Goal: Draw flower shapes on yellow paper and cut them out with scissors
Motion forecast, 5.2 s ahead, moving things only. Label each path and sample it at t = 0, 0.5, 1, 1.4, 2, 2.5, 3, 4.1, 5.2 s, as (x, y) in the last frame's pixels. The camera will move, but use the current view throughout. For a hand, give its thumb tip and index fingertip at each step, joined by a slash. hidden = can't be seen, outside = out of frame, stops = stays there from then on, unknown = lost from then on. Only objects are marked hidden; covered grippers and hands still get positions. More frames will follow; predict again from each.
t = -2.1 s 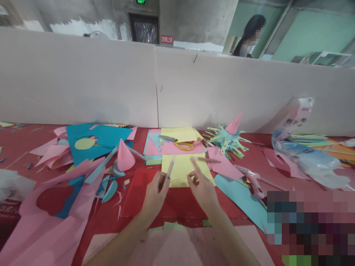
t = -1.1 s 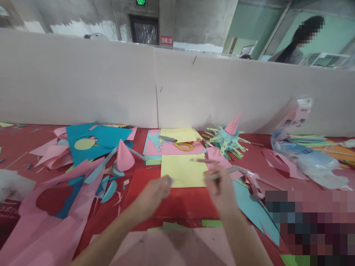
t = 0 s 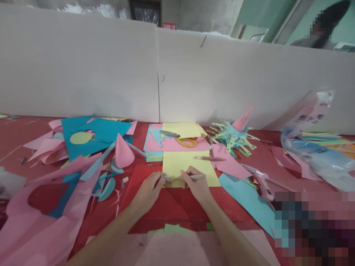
white marker pen: (193, 177) (193, 177) (193, 177) (198, 176) (196, 176) (196, 176) (198, 177) (202, 178) (202, 179)
left hand: (165, 176)/(170, 182) (165, 175)/(169, 182) (165, 175)/(170, 182) (165, 177)/(170, 180) (165, 177)/(170, 174) stops
right hand: (183, 171)/(188, 181) (183, 171)/(187, 182) (184, 171)/(188, 182) (189, 169)/(193, 181) (188, 169)/(192, 181) (190, 169)/(193, 181) (192, 170)/(196, 181) (194, 172)/(200, 182) (196, 174)/(202, 184)

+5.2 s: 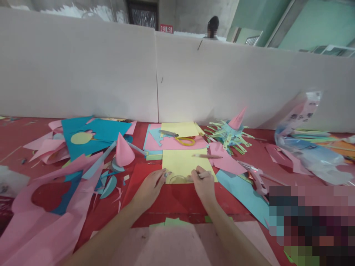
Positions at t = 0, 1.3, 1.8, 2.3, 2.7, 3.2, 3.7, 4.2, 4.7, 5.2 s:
white marker pen: (201, 175) (202, 176) (199, 176) (191, 176) (193, 176) (200, 174) (190, 189) stops
small marker cap: (166, 174) (165, 174) (165, 172) (164, 172) (164, 172) stops
left hand: (165, 175)/(170, 172) (166, 175)/(170, 173) (164, 173)/(170, 175) (164, 172)/(169, 177) (165, 172)/(170, 177) (160, 169)/(164, 176) (161, 171)/(166, 177) (161, 171)/(166, 179) stops
right hand: (195, 171)/(200, 180) (196, 171)/(201, 180) (191, 167)/(196, 180) (184, 169)/(188, 180) (187, 168)/(193, 179) (197, 165)/(194, 176) (186, 180)/(186, 187) (184, 180)/(185, 187) stops

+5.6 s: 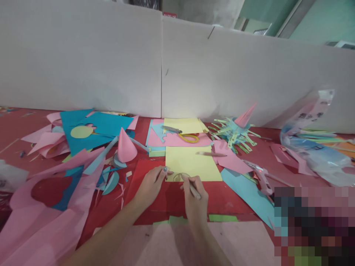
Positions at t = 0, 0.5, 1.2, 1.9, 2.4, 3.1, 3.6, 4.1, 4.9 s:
white marker pen: (192, 188) (192, 188) (192, 189) (191, 189) (191, 189) (192, 190) (192, 190) (195, 187) (216, 167)
right hand: (186, 180)/(186, 186) (186, 179)/(186, 186) (184, 180)/(184, 187) (184, 180)/(184, 187) (184, 181)/(184, 189) (184, 181)/(185, 189) (184, 181)/(186, 190) (192, 179)/(191, 188) (212, 162)/(212, 160)

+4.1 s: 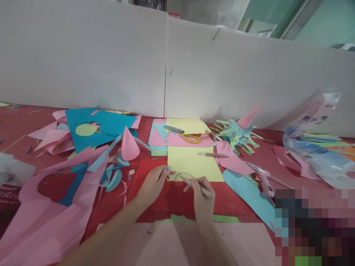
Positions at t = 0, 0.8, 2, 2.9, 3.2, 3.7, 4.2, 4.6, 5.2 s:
white marker pen: (197, 187) (219, 167) (199, 178) (207, 177) (196, 180) stops
left hand: (168, 169)/(169, 179) (167, 168)/(172, 173) stops
right hand: (194, 178)/(194, 188) (214, 163)/(215, 160) (195, 170)/(197, 181) (202, 170)/(203, 184) (189, 174)/(193, 184) (186, 175)/(191, 185) (186, 175)/(190, 184) stops

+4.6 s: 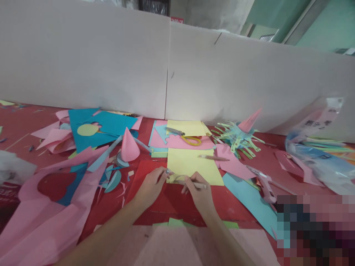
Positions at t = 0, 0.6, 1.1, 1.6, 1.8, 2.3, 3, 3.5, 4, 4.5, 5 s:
white marker pen: (192, 184) (192, 182) (192, 183) (193, 184) (193, 183) (195, 184) (194, 184) (196, 184) (204, 181) (201, 167) (201, 170)
right hand: (187, 177)/(190, 187) (186, 177)/(188, 185) (186, 177)/(188, 186) (186, 178)/(189, 186) (186, 178)/(189, 187) (189, 178)/(192, 187) (187, 179)/(189, 187) (190, 178)/(194, 187) (202, 173)/(202, 183) (192, 163)/(199, 172) (193, 165)/(198, 173)

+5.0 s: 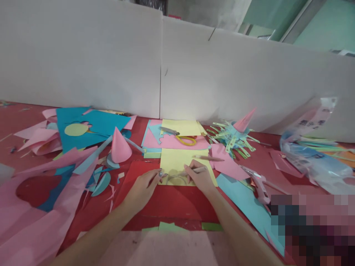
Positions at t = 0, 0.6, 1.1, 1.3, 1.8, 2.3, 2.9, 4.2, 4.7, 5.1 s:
white marker pen: (194, 171) (196, 170) (198, 170) (195, 172) (195, 172) (198, 171) (198, 175) stops
right hand: (186, 166)/(191, 174) (188, 165)/(194, 174) (189, 165)/(195, 174) (187, 166)/(193, 175) (186, 166)/(193, 175) (190, 166)/(197, 174) (188, 166)/(193, 177) (189, 168)/(196, 178) stops

